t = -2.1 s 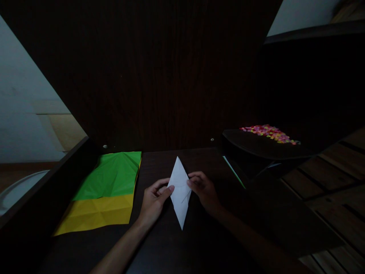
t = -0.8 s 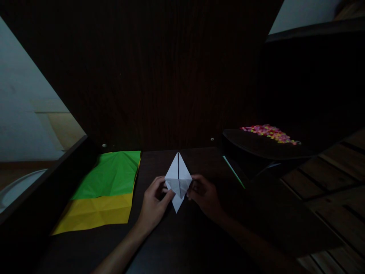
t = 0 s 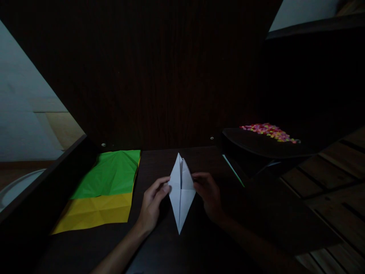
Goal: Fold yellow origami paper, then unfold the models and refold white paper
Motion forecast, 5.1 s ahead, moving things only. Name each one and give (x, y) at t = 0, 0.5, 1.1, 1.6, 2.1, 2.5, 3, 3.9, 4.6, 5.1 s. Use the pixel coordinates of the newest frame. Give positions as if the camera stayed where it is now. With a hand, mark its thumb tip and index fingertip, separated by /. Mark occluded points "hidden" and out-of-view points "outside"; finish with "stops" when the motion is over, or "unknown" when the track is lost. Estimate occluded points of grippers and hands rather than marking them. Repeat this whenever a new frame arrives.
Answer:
white origami paper: (182, 190) (179, 186) (178, 188) (185, 185) (182, 187) (185, 190) (186, 192) (181, 192) (183, 190) (180, 181)
left hand: (168, 186)/(173, 180) (174, 186)/(166, 172) (175, 187)/(167, 178) (182, 195)/(181, 182) (187, 203)/(181, 190) (185, 201)/(178, 179) (187, 217)/(176, 182) (183, 197)/(173, 184) (174, 186)/(174, 187) (175, 188)/(172, 186)
right hand: (194, 183)/(194, 178) (190, 184)/(191, 174) (180, 195)/(182, 181) (186, 187)/(186, 177) (183, 188)/(184, 186) (183, 188)/(182, 182) (187, 184)/(184, 180) (189, 187)/(188, 190) (194, 186)/(193, 187) (193, 187)/(191, 188)

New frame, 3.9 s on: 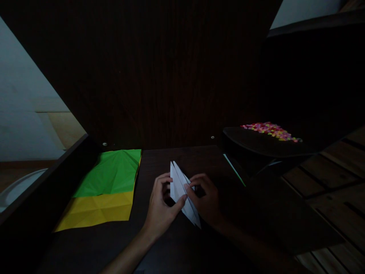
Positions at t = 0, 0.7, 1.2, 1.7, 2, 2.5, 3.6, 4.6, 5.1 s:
white origami paper: (181, 190) (184, 188) (181, 180) (174, 185) (174, 181) (176, 184) (182, 181) (178, 194) (179, 193)
left hand: (184, 195)/(174, 182) (175, 184)/(175, 186) (176, 186)/(173, 185) (170, 190)/(170, 186) (168, 186)/(169, 184) (167, 181)/(166, 179) (168, 181)/(167, 176) (168, 188)/(172, 182) (168, 187)/(171, 188)
right hand: (189, 186)/(189, 189) (194, 184)/(193, 186) (193, 186)/(192, 187) (189, 195)/(186, 197) (190, 193)/(188, 195) (194, 183)/(195, 185) (206, 171)/(208, 171) (195, 191)/(183, 186) (196, 189)/(185, 185)

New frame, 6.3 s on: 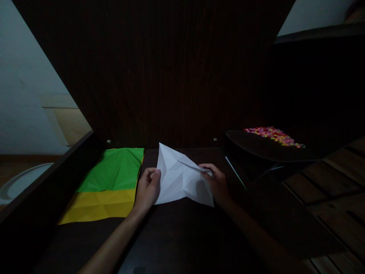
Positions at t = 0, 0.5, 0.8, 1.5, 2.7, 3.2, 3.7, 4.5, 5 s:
white origami paper: (182, 180) (184, 177) (184, 179) (184, 186) (184, 188) (184, 188) (184, 188) (183, 182) (175, 154)
left hand: (160, 171)/(158, 173) (163, 172)/(161, 175) (164, 177)/(159, 172) (182, 195)/(179, 177) (172, 237)/(176, 208) (181, 197)/(174, 180) (180, 204)/(172, 183) (170, 172)/(164, 165) (162, 153)/(168, 150)
right hand: (203, 173)/(200, 168) (204, 166)/(202, 171) (202, 168)/(202, 168) (180, 180)/(176, 169) (193, 169)/(190, 159) (179, 181)/(174, 169) (179, 176)/(178, 162) (195, 187)/(191, 173) (212, 167)/(207, 156)

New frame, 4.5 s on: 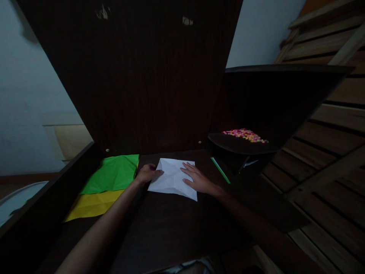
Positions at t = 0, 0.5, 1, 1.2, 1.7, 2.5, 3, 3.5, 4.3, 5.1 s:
white origami paper: (173, 177) (161, 150) (177, 183) (180, 185) (177, 185) (177, 185) (177, 185) (177, 185) (177, 183) (123, 163)
left hand: (161, 171)/(156, 167) (152, 151)/(157, 149) (183, 207)/(181, 201) (181, 188)/(176, 183) (179, 193)/(174, 176) (168, 234)/(173, 200) (157, 181)/(157, 176) (157, 173)/(156, 172) (156, 169)/(157, 168) (105, 157)/(99, 148)
right hand: (182, 180)/(180, 170) (193, 160)/(190, 154) (190, 163)/(187, 160) (179, 178)/(175, 170) (176, 182)/(174, 170) (178, 179)/(177, 165) stops

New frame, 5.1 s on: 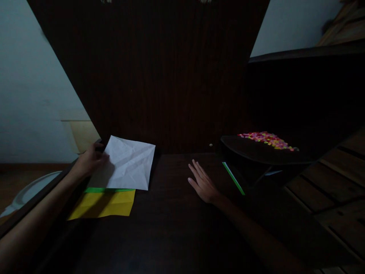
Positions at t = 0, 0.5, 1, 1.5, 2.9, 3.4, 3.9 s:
white origami paper: (125, 164) (124, 174) (121, 174) (118, 174) stops
left hand: (109, 156)/(103, 147) (130, 168)/(131, 164) unknown

